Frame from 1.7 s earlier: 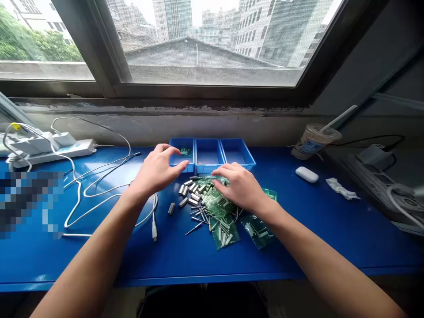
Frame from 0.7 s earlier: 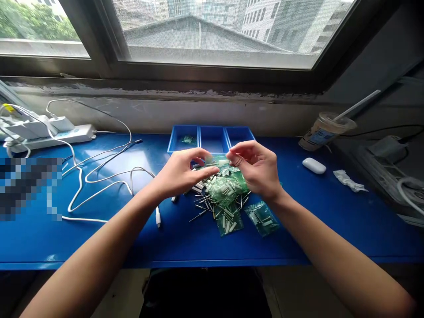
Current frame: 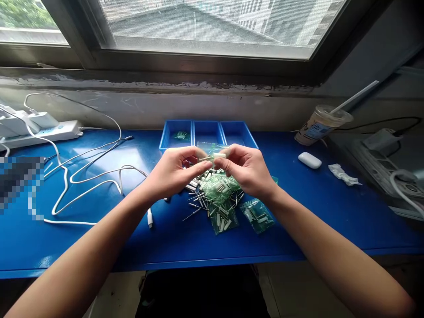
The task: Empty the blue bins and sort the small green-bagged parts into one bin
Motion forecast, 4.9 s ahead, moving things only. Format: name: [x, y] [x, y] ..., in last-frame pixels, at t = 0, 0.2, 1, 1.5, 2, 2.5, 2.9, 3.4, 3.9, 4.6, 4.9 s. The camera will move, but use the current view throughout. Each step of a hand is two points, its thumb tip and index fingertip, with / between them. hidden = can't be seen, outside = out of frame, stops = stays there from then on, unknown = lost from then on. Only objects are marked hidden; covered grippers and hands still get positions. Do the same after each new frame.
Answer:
small green bag of metal parts: [209, 152] [210, 153] [211, 154] [191, 136] [184, 139] [178, 143] stops
left hand: [217, 164]/[208, 167] [218, 164]/[208, 169] [209, 160]/[203, 154] [190, 142]/[182, 128] [187, 144]/[186, 138] [202, 163]/[205, 160] [198, 158]/[200, 157] [208, 175]/[208, 158] [209, 168]/[209, 161] stops
right hand: [211, 166]/[217, 164] [210, 168]/[217, 168] [222, 165]/[213, 156] [216, 155]/[215, 147] [210, 174]/[198, 175] [202, 173]/[203, 174] [203, 167]/[200, 163] [207, 161]/[211, 149] [206, 160]/[203, 168] stops

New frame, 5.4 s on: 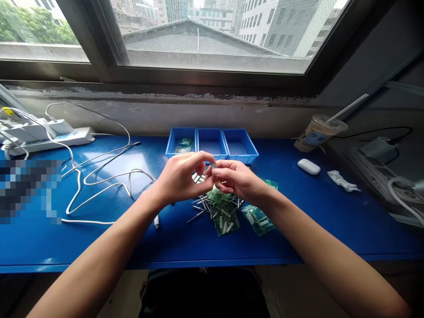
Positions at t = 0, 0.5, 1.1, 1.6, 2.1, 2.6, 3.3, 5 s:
right hand: [210, 171]/[208, 177] [209, 173]/[210, 176] [211, 169]/[207, 177] [211, 171]/[208, 176] [207, 176]/[213, 178] [209, 173]/[206, 180] [211, 183]/[212, 185] [206, 139]/[202, 139]

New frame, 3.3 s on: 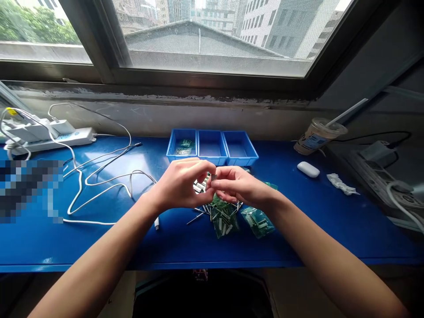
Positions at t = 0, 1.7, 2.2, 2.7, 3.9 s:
right hand: [212, 186]/[213, 188] [207, 141]/[204, 141] [206, 140]/[204, 129] [205, 139]/[203, 134] [208, 137]/[202, 126]

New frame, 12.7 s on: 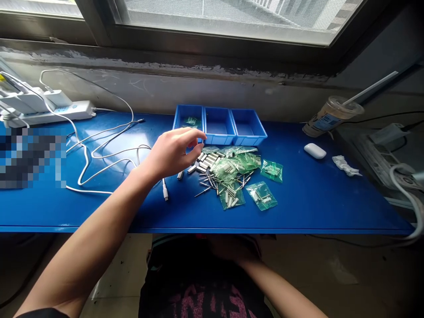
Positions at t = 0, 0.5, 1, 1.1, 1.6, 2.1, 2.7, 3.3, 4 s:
small green bag of metal cylinders: hidden hidden hidden hidden [223, 157] [221, 149] [220, 140] [218, 144] [218, 146]
left hand: [200, 146]/[205, 141] [201, 146]/[205, 141] [202, 149]/[206, 144] [203, 150]/[207, 145] [208, 151]/[208, 148] [218, 152]/[214, 158] [219, 150]/[212, 153] [221, 152]/[213, 155] [220, 157]/[212, 158]
right hand: [210, 244]/[204, 242] [244, 233]/[248, 235] [217, 166]/[218, 153] [218, 168]/[219, 155] [219, 169]/[224, 163] [220, 155]/[222, 144] [219, 156]/[221, 155] [216, 162]/[219, 159] [219, 159]/[224, 161]

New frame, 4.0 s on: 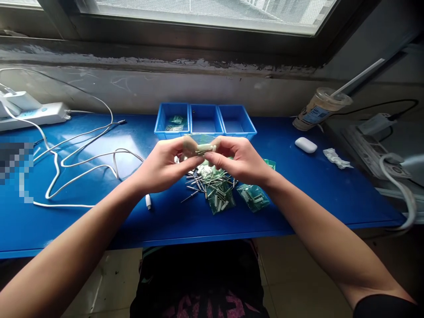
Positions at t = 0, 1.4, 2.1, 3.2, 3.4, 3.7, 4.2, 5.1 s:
small green bag of metal cylinders: [201, 146] [198, 148] [194, 136] [171, 113] stops
small green bag of metal pins: hidden hidden hidden hidden [203, 151] [204, 141] [200, 143] [198, 141]
left hand: [205, 158]/[196, 160] [207, 153]/[199, 157] [200, 143]/[198, 141] [186, 146]/[193, 143] [187, 155]/[191, 163] [188, 148]/[201, 144] [195, 143]/[189, 131] [205, 148]/[200, 150]
right hand: [201, 161]/[209, 162] [201, 165]/[205, 156] [204, 155]/[205, 145] [215, 154]/[208, 148] [211, 152]/[206, 148] [209, 148]/[205, 136] [204, 150]/[202, 145] [202, 150]/[206, 155]

